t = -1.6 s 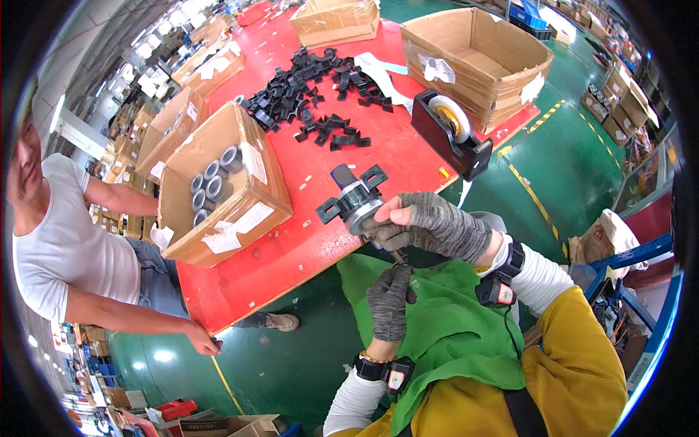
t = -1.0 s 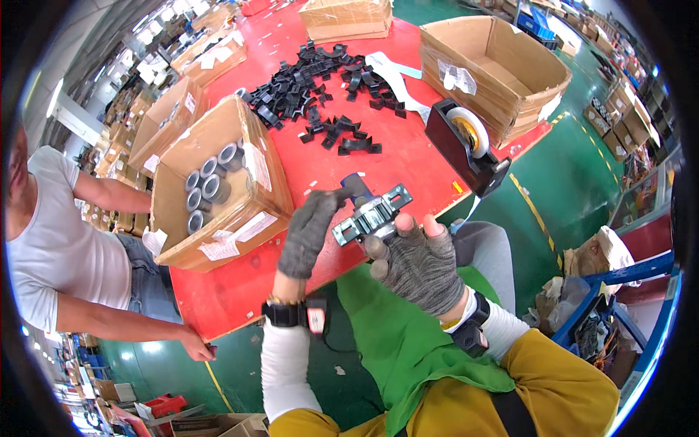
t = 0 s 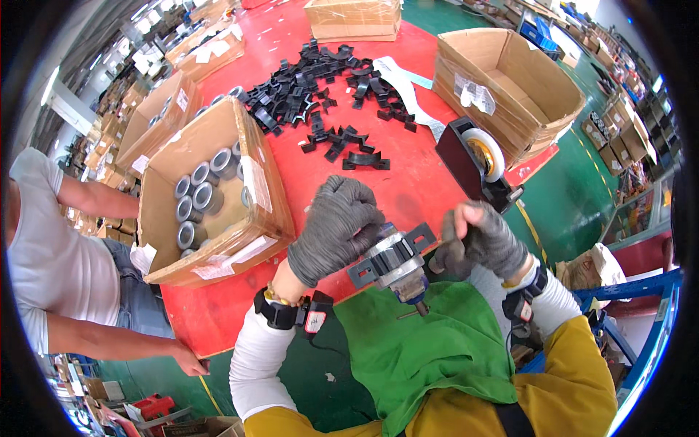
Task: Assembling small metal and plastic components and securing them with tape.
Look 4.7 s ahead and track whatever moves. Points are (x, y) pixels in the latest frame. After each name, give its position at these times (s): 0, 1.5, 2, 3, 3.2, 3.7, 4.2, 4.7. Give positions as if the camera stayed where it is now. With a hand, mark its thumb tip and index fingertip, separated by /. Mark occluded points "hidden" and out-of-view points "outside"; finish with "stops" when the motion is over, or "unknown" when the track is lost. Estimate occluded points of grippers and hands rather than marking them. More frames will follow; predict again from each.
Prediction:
metal ring with taped black bracket: (392, 258) (396, 257) (393, 247) (518, 211) (580, 93) (521, 100) (499, 149) (502, 138)
metal vise handle: (415, 312) (415, 312) (408, 301) (429, 304) stops
left hand: (377, 233)/(381, 222) (373, 239)/(375, 220) (388, 264)/(378, 219) (471, 235)/(492, 161) (331, 257)/(303, 222) (295, 283)/(282, 275) (302, 287)/(287, 278) (307, 289)/(289, 278)
right hand: (465, 209)/(457, 237) (405, 276)/(397, 277) (413, 320)/(408, 306) (513, 243)/(511, 166) (586, 91)/(560, 85) (519, 92)/(523, 101) (501, 131)/(499, 131) (509, 114)/(512, 116)

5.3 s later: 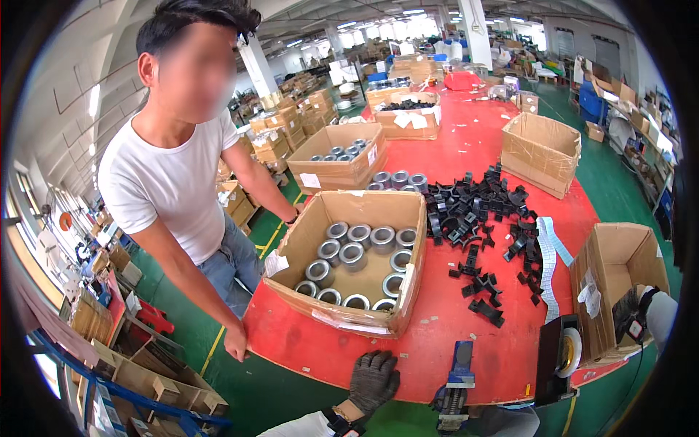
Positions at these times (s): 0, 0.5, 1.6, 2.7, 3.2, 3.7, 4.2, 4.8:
silver metal ring: (352, 256) (352, 256) (354, 250) (424, 376) (448, 386) (451, 385) (458, 396) (458, 396)
metal vise handle: outside outside outside outside outside (436, 429) stops
left hand: (397, 373)/(393, 359) (397, 372)/(394, 357) (353, 269)/(360, 264) (408, 391)/(419, 358) (433, 403)/(444, 370) (437, 404)/(448, 368) (438, 424)/(461, 390) outside
right hand: (584, 244)/(583, 246) (620, 318)/(618, 319) (617, 341)/(619, 348) (512, 434)/(527, 414) outside/(463, 425) outside/(420, 423) outside/(417, 418) (518, 407)/(539, 385)

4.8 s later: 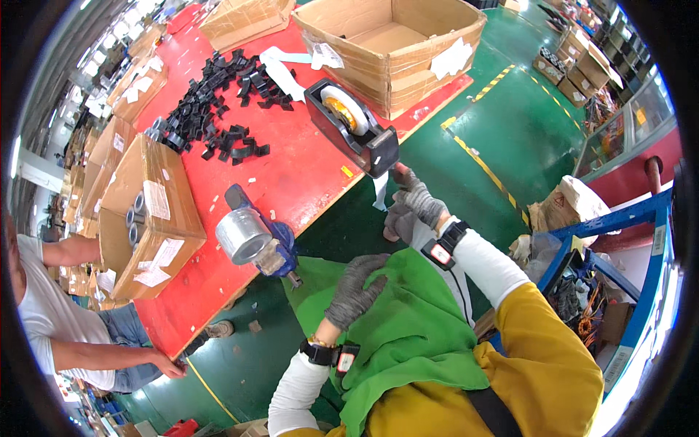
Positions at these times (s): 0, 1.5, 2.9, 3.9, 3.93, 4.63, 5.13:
black plastic bracket: (250, 152) (250, 152) (245, 251) (278, 266) (271, 269) (221, 236) (222, 235)
left hand: (385, 282)/(383, 262) (385, 303)/(385, 277) (257, 275)/(255, 259) (283, 286)/(278, 269) (278, 288)/(274, 269) (231, 245)/(226, 223) (217, 274)/(219, 258)
right hand: (393, 197)/(393, 165) (415, 250)/(424, 241) (270, 245)/(274, 235) (280, 244)/(282, 215) (277, 245)/(277, 216) (241, 204)/(247, 194) (298, 167)/(305, 160)

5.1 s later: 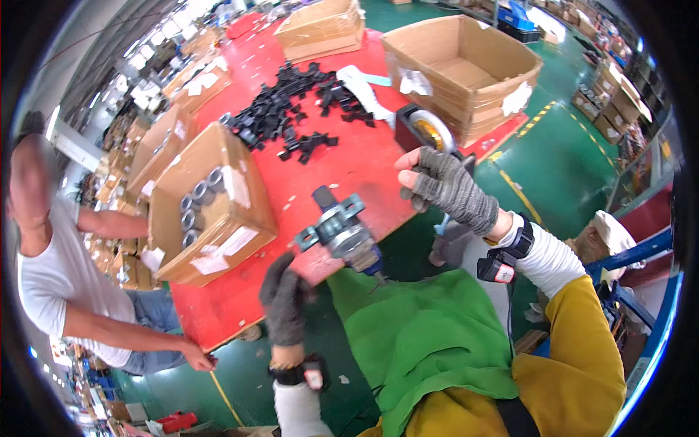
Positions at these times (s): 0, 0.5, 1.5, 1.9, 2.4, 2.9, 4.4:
piece of clear tape: hidden hidden (504, 229) (497, 224) (511, 265) (400, 311) (396, 303)
left hand: (290, 270)/(291, 255) (462, 203)/(474, 218) (450, 152)/(469, 170) (455, 165)/(467, 171) (484, 190)/(486, 186) (236, 212)/(321, 200) (394, 305)/(395, 298)
right hand: (402, 175)/(402, 171) (446, 147)/(445, 137) (530, 261)/(532, 252) (519, 259)/(523, 250) (519, 271)/(524, 263) (444, 351)/(429, 336) (414, 324)/(403, 307)

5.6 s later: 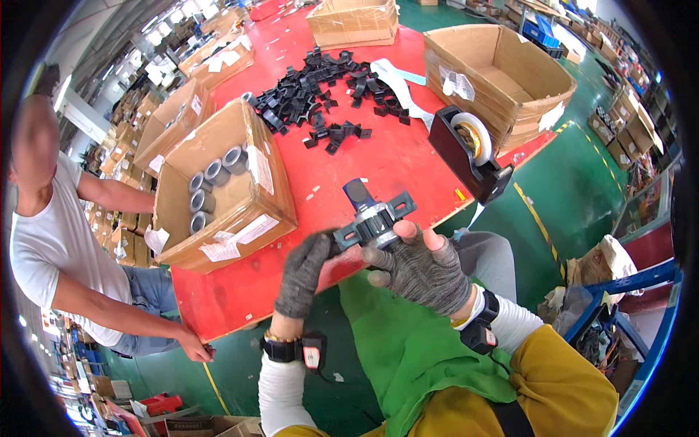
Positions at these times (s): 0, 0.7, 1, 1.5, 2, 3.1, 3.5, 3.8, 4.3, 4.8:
silver metal ring: (378, 228) (378, 228) (378, 228) (378, 228) (385, 232) (475, 219) (558, 37) (523, 51) (465, 65) (463, 70)
black plastic bracket: (374, 221) (374, 221) (374, 221) (369, 228) (378, 212) (476, 213) (541, 24) (512, 56) (465, 76) (476, 80)
piece of clear tape: (366, 232) (384, 213) (357, 191) (367, 215) hidden hidden hidden hidden hidden hidden
left hand: (332, 241)/(344, 240) (349, 194)/(350, 196) (343, 180)/(342, 179) (329, 167)/(341, 168) (374, 234)/(365, 196) (443, 225)/(451, 170) (302, 266)/(286, 247) (305, 273)/(293, 262) (308, 275)/(299, 267) (309, 280)/(301, 276)
right hand: (435, 234)/(405, 228) (459, 201)/(442, 221) (367, 198)/(368, 200) (384, 239)/(381, 224) (427, 267)/(422, 255) (469, 262)/(463, 153) (557, 39)/(545, 19) (517, 48)/(502, 40) (465, 76)/(464, 71) (468, 84)/(473, 86)

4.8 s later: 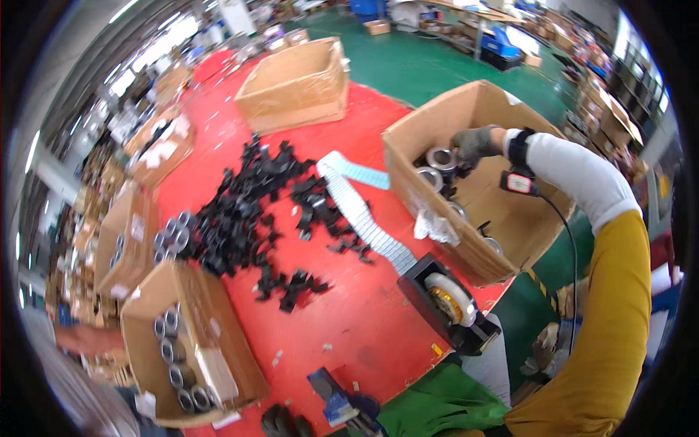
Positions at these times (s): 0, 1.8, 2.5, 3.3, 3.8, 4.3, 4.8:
silver metal ring: (179, 376) (168, 327) (315, 427) (349, 411) (343, 416) stops
long strip of white labels: (357, 214) (357, 214) (357, 214) (357, 214) (357, 214) (357, 214) (466, 338)
left hand: (297, 410)/(289, 412) (163, 320)/(170, 318) outside/(299, 410) (359, 426)/(344, 394) (327, 434)/(310, 420) (436, 405)/(429, 387) (473, 379)/(470, 368)
right hand: (455, 168)/(460, 166) (600, 244)/(594, 236) (426, 429)/(416, 407) outside/(376, 418) (410, 422)/(402, 406) (459, 345)/(460, 320) (486, 376)/(491, 363)

